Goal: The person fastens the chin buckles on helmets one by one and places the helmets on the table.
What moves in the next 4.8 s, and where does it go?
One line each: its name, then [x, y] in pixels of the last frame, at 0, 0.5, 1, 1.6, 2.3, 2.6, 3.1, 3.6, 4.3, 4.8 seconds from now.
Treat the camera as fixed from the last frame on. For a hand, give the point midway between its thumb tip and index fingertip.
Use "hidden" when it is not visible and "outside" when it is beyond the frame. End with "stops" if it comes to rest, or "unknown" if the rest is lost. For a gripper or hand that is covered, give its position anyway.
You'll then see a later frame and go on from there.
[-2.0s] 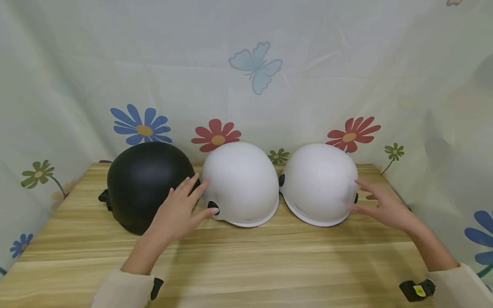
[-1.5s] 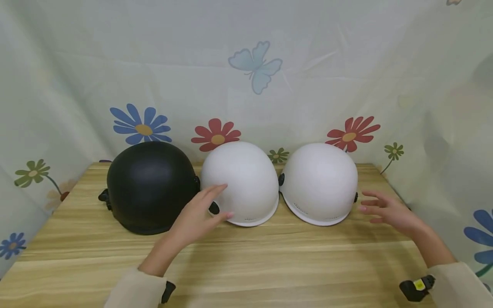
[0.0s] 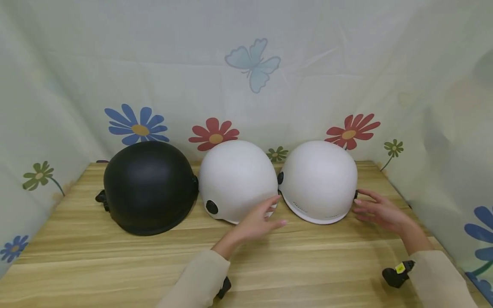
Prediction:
white helmet with black chin strap: [319, 182] [319, 182] [319, 182] [319, 182] [319, 182] [319, 182] [319, 183] [320, 182] [327, 174] [327, 172]
left hand: [278, 206] [291, 201] [294, 196] [296, 198] [293, 197] [293, 198] [293, 199] [294, 197] [290, 193] [289, 192]
right hand: [349, 194] [349, 194] [348, 194] [348, 196] [347, 196] [347, 197] [346, 198] [353, 194] [359, 174] [358, 168]

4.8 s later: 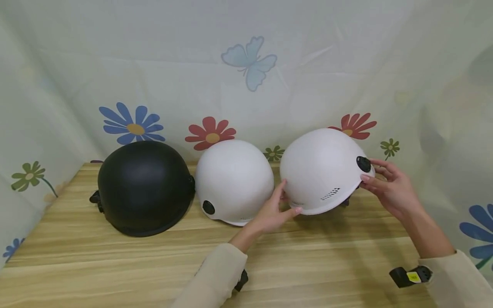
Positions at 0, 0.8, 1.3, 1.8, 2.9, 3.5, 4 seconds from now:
white helmet with black chin strap: [325, 171] [317, 166] [315, 172] [316, 184] [315, 177] [319, 177] [319, 178]
left hand: [286, 191] [291, 181] [293, 182] [300, 188] [290, 185] [283, 184] [282, 175]
right hand: [355, 167] [341, 155] [336, 152] [322, 154] [346, 185] [353, 190] [353, 191]

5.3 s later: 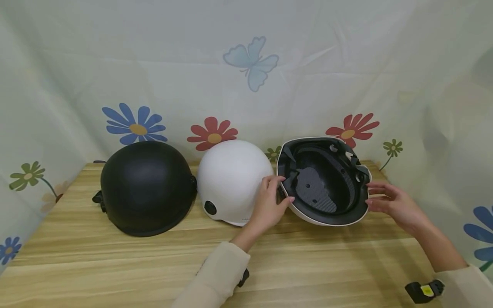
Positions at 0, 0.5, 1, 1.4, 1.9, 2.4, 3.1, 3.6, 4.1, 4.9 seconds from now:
right hand: [358, 192] [368, 172] [366, 169] [367, 173] [372, 180] [375, 187] [380, 198] [383, 203] [393, 204] [379, 188]

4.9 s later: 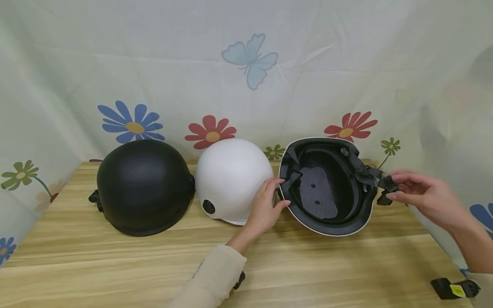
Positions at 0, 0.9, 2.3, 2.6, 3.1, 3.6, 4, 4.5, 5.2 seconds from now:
right hand: [378, 187] [359, 188] [338, 202] [339, 201] [340, 197] stops

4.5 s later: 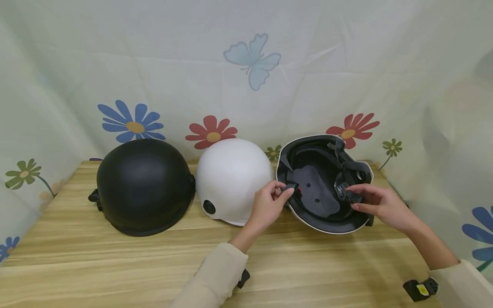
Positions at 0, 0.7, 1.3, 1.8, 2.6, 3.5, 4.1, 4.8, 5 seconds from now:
left hand: [284, 189] [281, 188] [280, 189] [279, 185] [279, 186] [281, 179] stops
right hand: [342, 196] [341, 196] [340, 195] [342, 196] [339, 197] [329, 190] [326, 192] stops

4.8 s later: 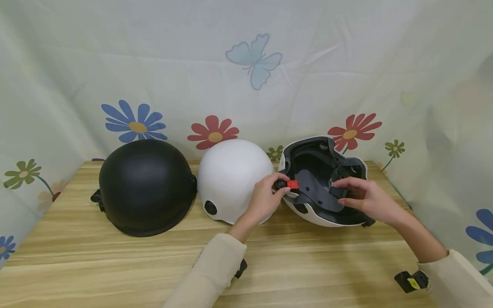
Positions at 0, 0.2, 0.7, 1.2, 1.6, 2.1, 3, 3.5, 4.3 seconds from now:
left hand: [284, 183] [284, 183] [285, 183] [286, 184] [288, 181] [291, 174] [298, 179] stops
right hand: [328, 194] [328, 195] [326, 196] [326, 196] [330, 190] [328, 178] [314, 182] stops

